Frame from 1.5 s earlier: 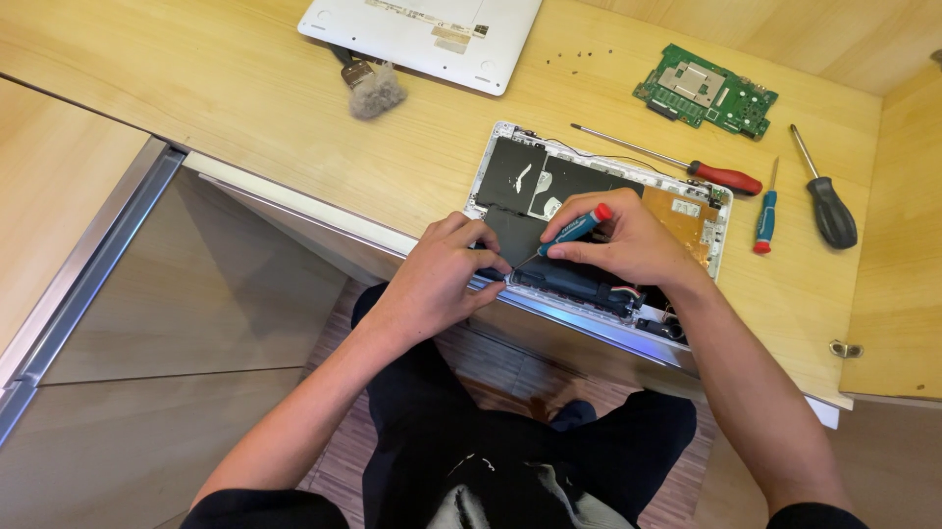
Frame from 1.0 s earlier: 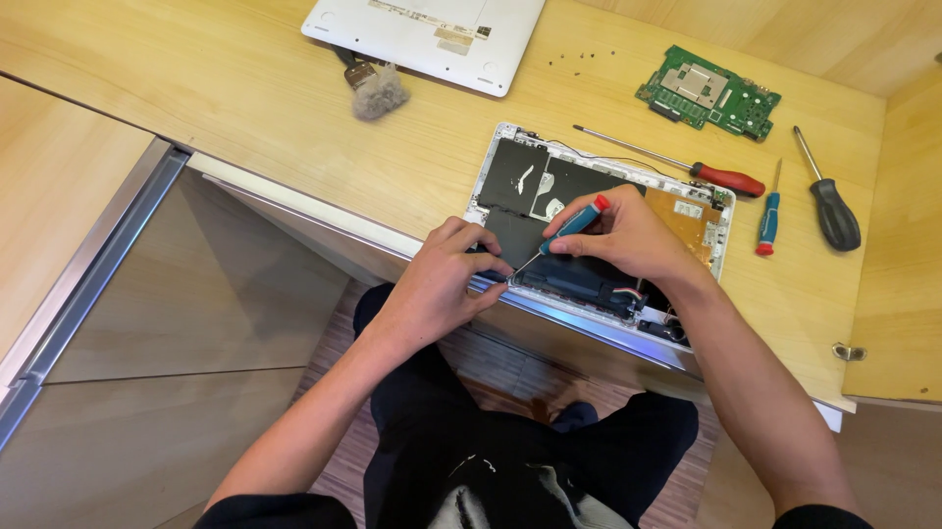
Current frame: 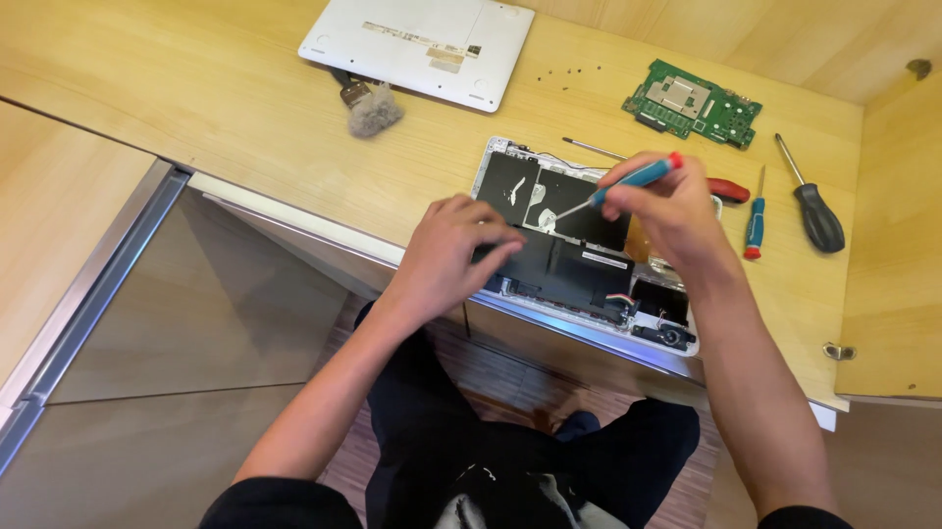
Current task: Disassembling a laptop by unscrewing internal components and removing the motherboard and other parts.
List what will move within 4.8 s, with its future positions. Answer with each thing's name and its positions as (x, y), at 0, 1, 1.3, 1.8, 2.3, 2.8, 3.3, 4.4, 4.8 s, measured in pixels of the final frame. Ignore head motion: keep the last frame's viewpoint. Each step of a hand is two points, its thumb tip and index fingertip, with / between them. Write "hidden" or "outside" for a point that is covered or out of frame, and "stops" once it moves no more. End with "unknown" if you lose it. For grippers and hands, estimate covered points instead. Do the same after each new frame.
small teal screwdriver with red cap: (623, 185) (689, 132) (612, 180) (594, 140) (559, 159) (620, 135) (575, 126) (558, 123) (557, 122)
left hand: (517, 248)/(519, 243) (475, 272)/(466, 214) (485, 291)/(463, 227) (475, 288)/(456, 231) (457, 254)/(463, 214) (476, 277)/(471, 254) (550, 154)/(561, 135) (552, 149)/(556, 133) (552, 147)/(555, 130)
right hand: (603, 197)/(601, 178) (682, 133)/(677, 122) (622, 180)/(610, 168) (593, 149)/(594, 138) (551, 167)/(546, 156) (626, 139)/(622, 128) (555, 141)/(560, 139) (554, 121)/(557, 113) (553, 121)/(556, 113)

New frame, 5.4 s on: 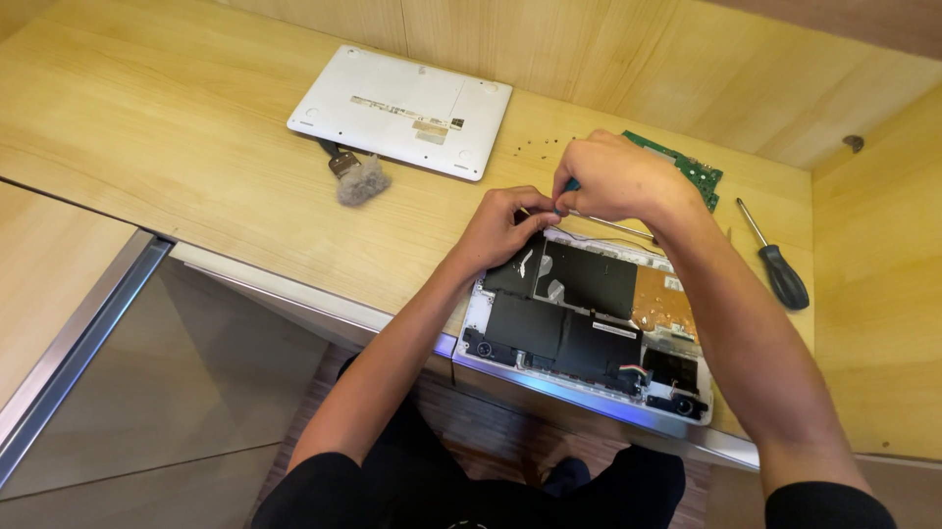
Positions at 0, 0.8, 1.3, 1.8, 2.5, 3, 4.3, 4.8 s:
small teal screwdriver with red cap: (568, 188) hidden hidden (550, 216) hidden hidden (513, 189) (500, 201)
long red-handled screwdriver: (636, 232) (636, 232) (636, 232) (636, 232) (636, 232) hidden (690, 192) (652, 170)
left hand: (560, 217)/(563, 209) (562, 222)/(566, 218) (552, 221)/(559, 231) (557, 221)/(558, 204) (560, 222)/(563, 209) (555, 221)/(560, 219) (502, 201)/(507, 183) (489, 211)/(497, 192)
right hand: (565, 201)/(566, 215) (566, 218)/(585, 215) (564, 198)/(573, 208) (576, 196)/(573, 207) (574, 201)/(582, 218) (559, 203)/(545, 205) (748, 182)/(753, 174) (699, 130)/(708, 129)

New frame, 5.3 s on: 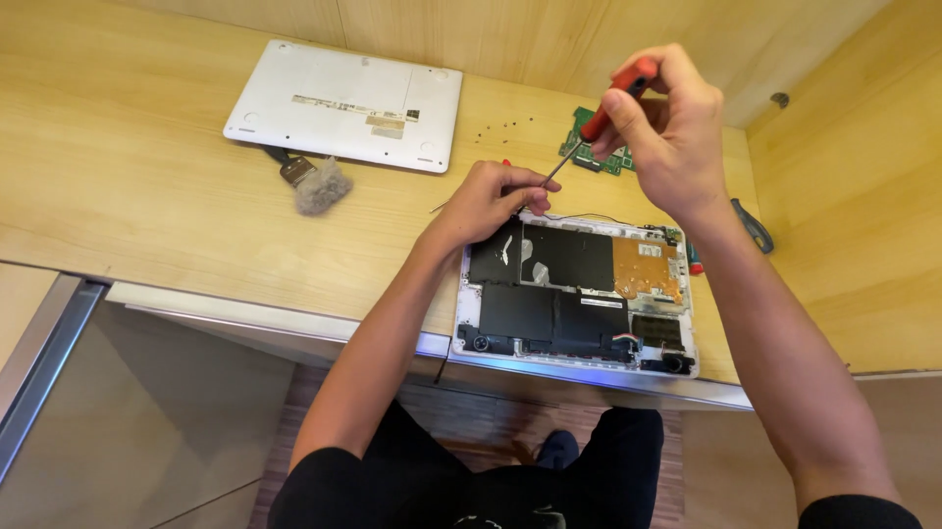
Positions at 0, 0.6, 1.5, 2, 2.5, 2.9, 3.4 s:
long red-handled screwdriver: (592, 132) (578, 126) (549, 168) (552, 163) (531, 171) (546, 156) (545, 154)
left hand: (546, 192)/(558, 189) (541, 190)/(554, 191) (541, 201)/(544, 193) (536, 198)/(545, 205) (526, 204)/(551, 187) (528, 196)/(537, 206) (545, 204)/(530, 201)
right hand: (607, 88)/(621, 91) (587, 83)/(606, 86) (587, 127)/(589, 152) (564, 173)/(536, 131) (541, 124)/(551, 153) (552, 140)/(597, 144) (568, 125)/(534, 124)

